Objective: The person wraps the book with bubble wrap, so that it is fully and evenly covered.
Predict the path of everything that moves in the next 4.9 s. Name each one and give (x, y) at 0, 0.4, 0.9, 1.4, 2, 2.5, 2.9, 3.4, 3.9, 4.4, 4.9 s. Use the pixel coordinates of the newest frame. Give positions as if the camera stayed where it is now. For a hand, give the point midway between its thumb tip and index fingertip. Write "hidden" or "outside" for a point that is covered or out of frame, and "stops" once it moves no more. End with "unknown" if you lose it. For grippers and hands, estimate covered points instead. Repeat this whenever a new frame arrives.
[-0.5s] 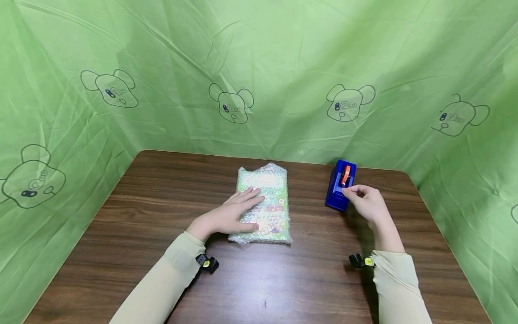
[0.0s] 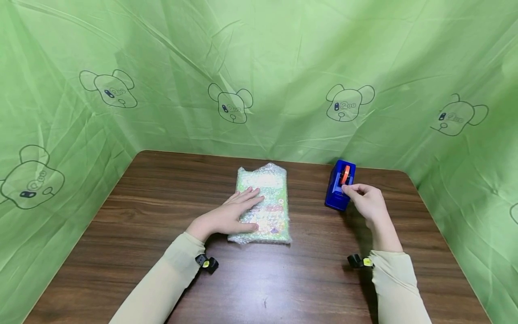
strip of clear tape: (343, 184) (343, 185) (343, 193) (343, 197) (341, 200) (341, 200) (342, 200) (342, 200) (339, 211) (340, 211) (333, 203)
right hand: (345, 189) (345, 189) (343, 200) (342, 205) (342, 207) (345, 207) (345, 207) (345, 207) (342, 218) (342, 221) (337, 212)

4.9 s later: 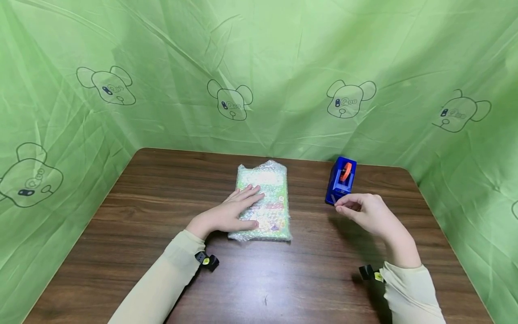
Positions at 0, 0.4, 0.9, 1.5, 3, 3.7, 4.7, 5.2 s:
strip of clear tape: (333, 201) (331, 199) (325, 199) (310, 200) (271, 190) (271, 192) (276, 191) (279, 193)
right hand: (338, 210) (334, 207) (327, 204) (312, 205) (274, 194) (274, 195) (284, 192) (285, 193)

